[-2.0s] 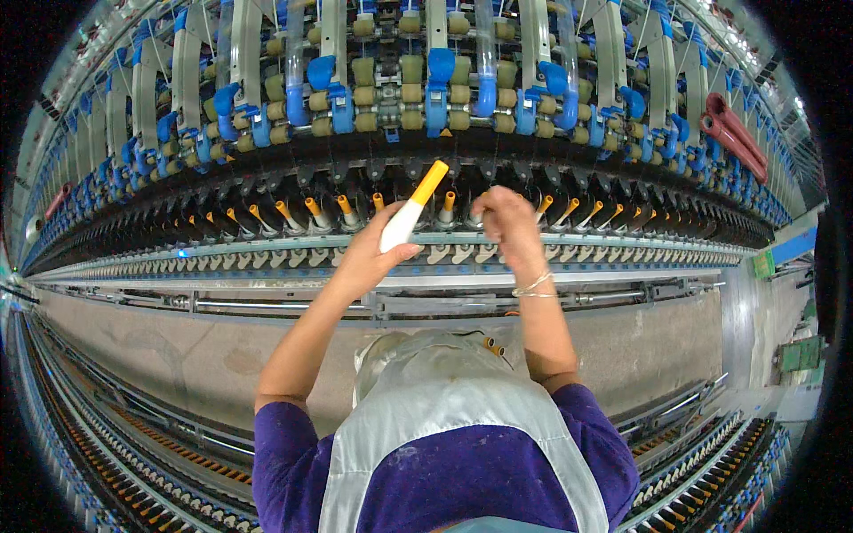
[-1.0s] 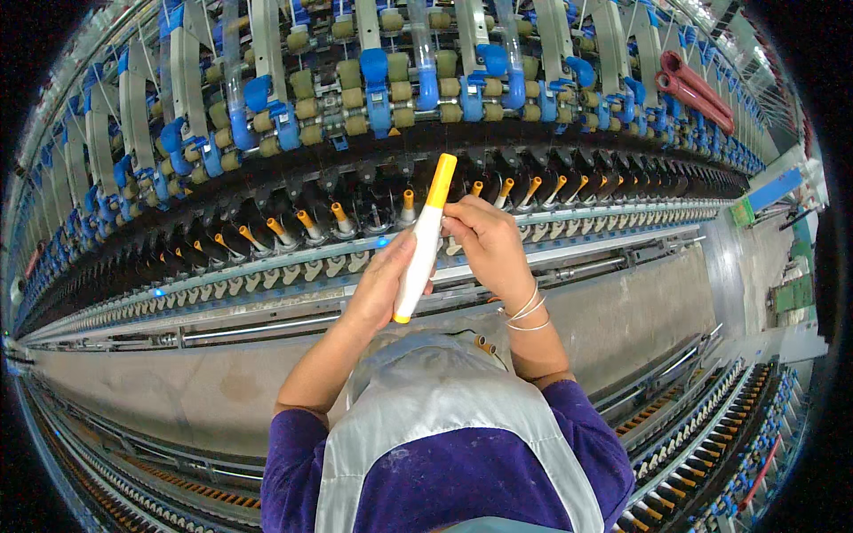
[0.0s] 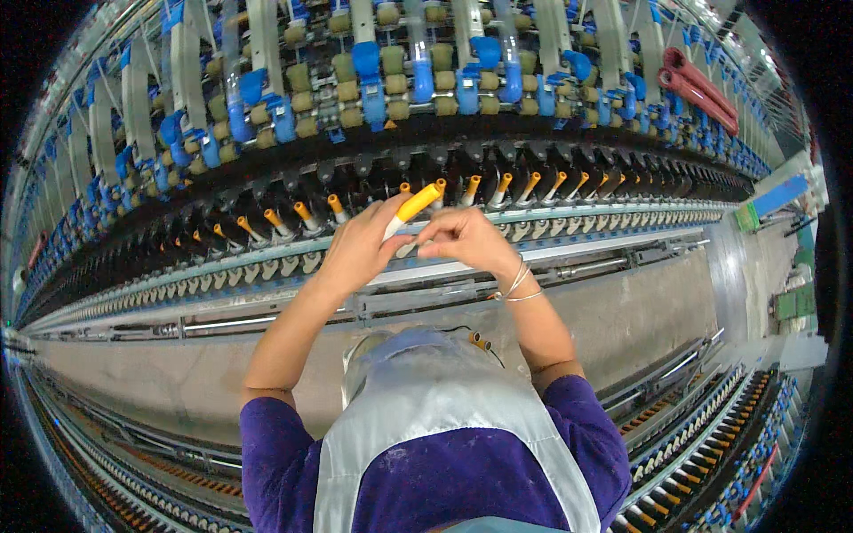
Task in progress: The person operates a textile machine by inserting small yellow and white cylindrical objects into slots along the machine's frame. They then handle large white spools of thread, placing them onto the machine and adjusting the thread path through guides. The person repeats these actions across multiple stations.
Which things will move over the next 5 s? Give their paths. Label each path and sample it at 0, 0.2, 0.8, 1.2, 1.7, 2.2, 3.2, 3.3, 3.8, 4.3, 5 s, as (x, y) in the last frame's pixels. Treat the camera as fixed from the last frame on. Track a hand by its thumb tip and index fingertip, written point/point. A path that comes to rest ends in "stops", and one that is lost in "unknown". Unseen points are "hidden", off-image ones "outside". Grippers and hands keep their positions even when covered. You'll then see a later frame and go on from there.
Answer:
yellow bobbin with white yarn: (403, 217) (326, 270) (201, 313) (215, 308) (220, 281) (365, 172) (374, 206) stops
left hand: (406, 241)/(402, 199) (347, 280)/(343, 252) (173, 301)/(186, 299) (198, 298)/(199, 296) (198, 268)/(208, 261) (376, 160)/(366, 143) (393, 268)/(393, 275) (399, 273)/(400, 278) (388, 147)/(397, 152) (428, 224)/(435, 231) (318, 319)/(317, 318)
right hand: (431, 242)/(429, 234) (462, 203)/(466, 204) (378, 246)/(381, 246) (397, 237)/(391, 227) (403, 205)/(400, 204) (474, 303)/(471, 300) (424, 222)/(418, 219) (413, 253)/(409, 253) (348, 88)/(360, 64) (354, 69)/(358, 70) (314, 78)/(325, 79)

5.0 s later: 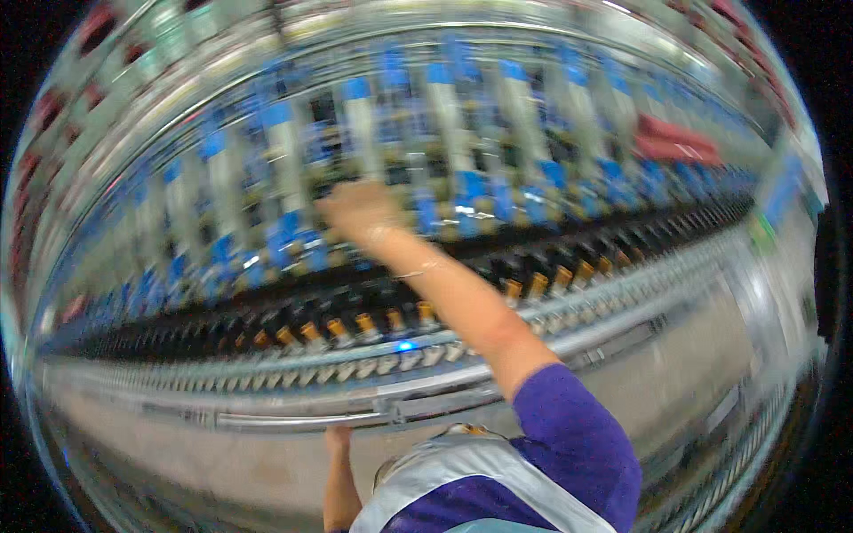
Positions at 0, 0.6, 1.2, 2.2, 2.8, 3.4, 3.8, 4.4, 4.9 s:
red roving tube: hidden hidden hidden hidden (25, 248) (55, 333) (55, 332) (50, 366) (55, 372)
leftover white roving: hidden hidden hidden hidden hidden (46, 328) (46, 333) (40, 359) (44, 360)
left hand: (350, 421)/(350, 420) (335, 529)/(344, 531) outside (30, 307)/(26, 300) (47, 293)/(49, 290) (55, 352)/(57, 342) (58, 349)/(60, 346) (46, 369)/(46, 359) (47, 363)/(48, 357)
right hand: (334, 214)/(343, 213) (284, 312)/(287, 299) (152, 463)/(151, 461) (35, 288)/(30, 281) (29, 256)/(32, 250) (73, 369)/(76, 362) (83, 370)/(82, 361) (70, 397)/(71, 392) (73, 400)/(73, 392)

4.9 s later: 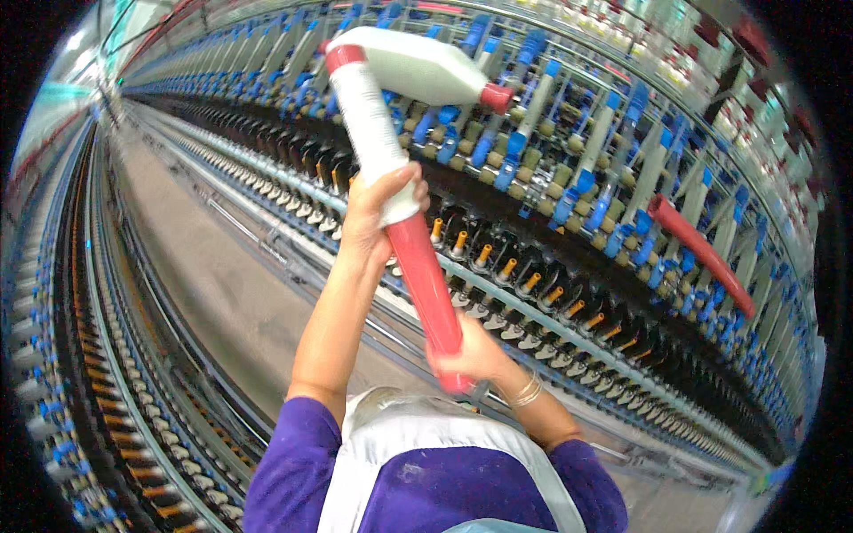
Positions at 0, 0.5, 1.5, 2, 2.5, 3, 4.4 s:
red roving tube: (400, 217) (442, 235) (510, 356) (507, 354) (609, 299) (700, 224) (702, 214)
leftover white roving: (373, 136) (424, 164) (516, 299) (507, 260) (414, 136) hidden hidden
large white spool with red core: (416, 68) (416, 68) (416, 68) (416, 68) (416, 68) (416, 68) outside
left hand: (407, 165)/(408, 147) (434, 158)/(444, 145) (530, 269)/(536, 250) (531, 225)/(539, 208) (407, 135)/(416, 121) (405, 390)/(399, 386) outside
right hand: (440, 357)/(429, 320) (472, 381)/(465, 357) (497, 358)/(494, 331) (499, 367)/(496, 339) (591, 312)/(614, 292) (706, 212)/(709, 209) (509, 41)/(520, 37)

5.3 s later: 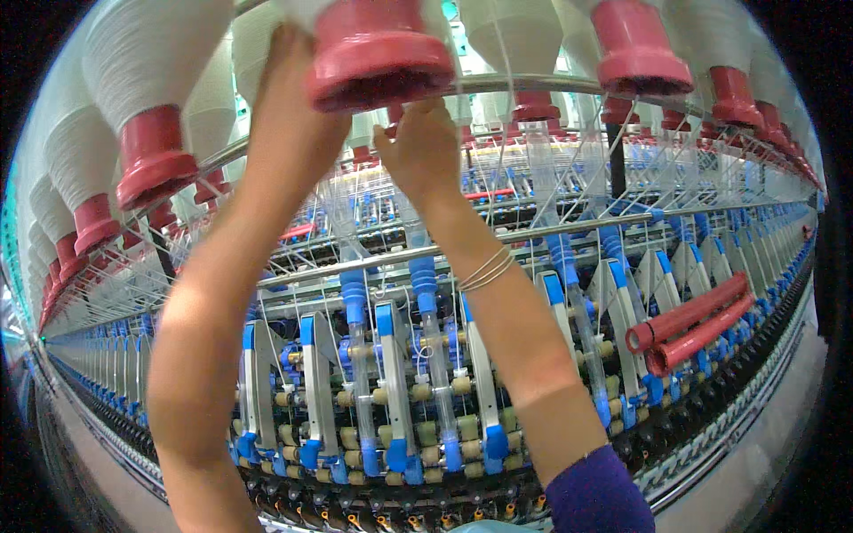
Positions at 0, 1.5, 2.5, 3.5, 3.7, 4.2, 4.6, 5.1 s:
left hand: (338, 92)/(341, 57) (391, 269)/(396, 246) (420, 352)/(411, 329) (387, 348)/(376, 345) (351, 336)/(355, 333) (309, 326)/(325, 331) outside outside
right hand: (374, 126)/(413, 93) (394, 85)/(373, 103) (402, 335)/(403, 333) (413, 313)/(406, 311) (429, 332)/(428, 332) (426, 354)/(428, 354) (422, 353)/(425, 354) (462, 339)/(459, 333)

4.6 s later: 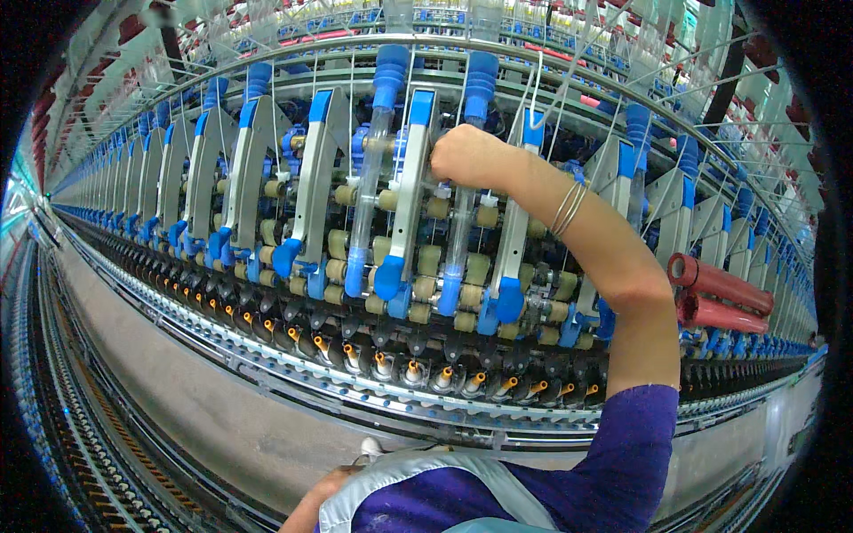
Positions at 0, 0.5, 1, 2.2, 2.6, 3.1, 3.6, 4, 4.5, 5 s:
left hand: (351, 450)/(358, 456) (340, 467)/(344, 462) (250, 465)/(256, 454) (75, 406)/(77, 408) (41, 391)/(40, 394) unknown
right hand: (450, 169)/(451, 171) (497, 170)/(496, 163) (231, 346)/(233, 327) (32, 385)/(31, 387) unknown

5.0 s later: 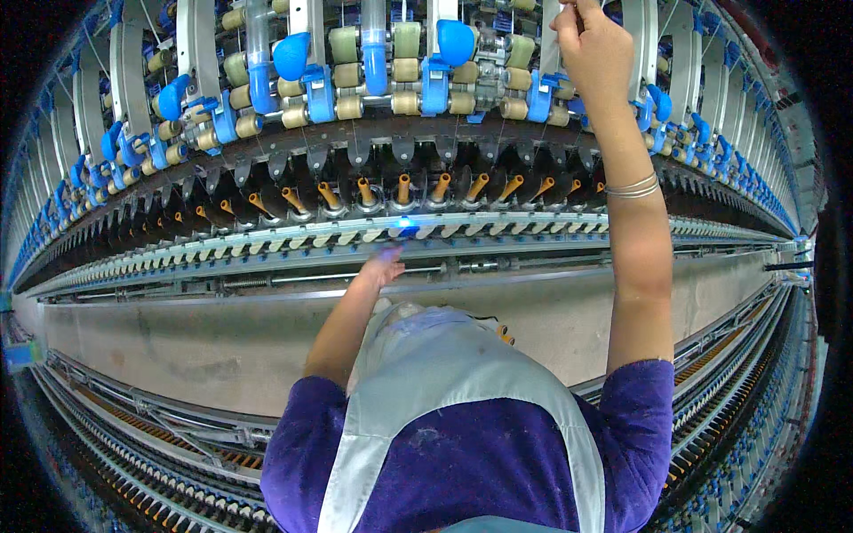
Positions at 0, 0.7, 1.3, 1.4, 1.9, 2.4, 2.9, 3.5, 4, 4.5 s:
yellow bobbin with white yarn: (404, 192) (379, 176) (403, 209) (407, 211) (455, 260) (307, 305) (221, 342) (218, 296) (297, 242) (403, 167)
left hand: (400, 250)/(400, 254) (311, 110)/(363, 82) (348, 137)/(387, 109) (357, 137)/(390, 113) (440, 202)/(474, 199) (317, 313)/(313, 301) (216, 329)/(217, 327) (209, 282)/(209, 284) (288, 240)/(302, 234) (416, 166)/(383, 127)
right hand: (570, 10)/(566, 6) (566, 42)/(568, 30) (442, 251)/(427, 235) (442, 256)/(436, 241) (499, 221)/(485, 232) (435, 249)/(434, 245) (401, 237)/(398, 237) (400, 230)/(400, 233) (503, 204)/(503, 199) (550, 336)/(544, 328)

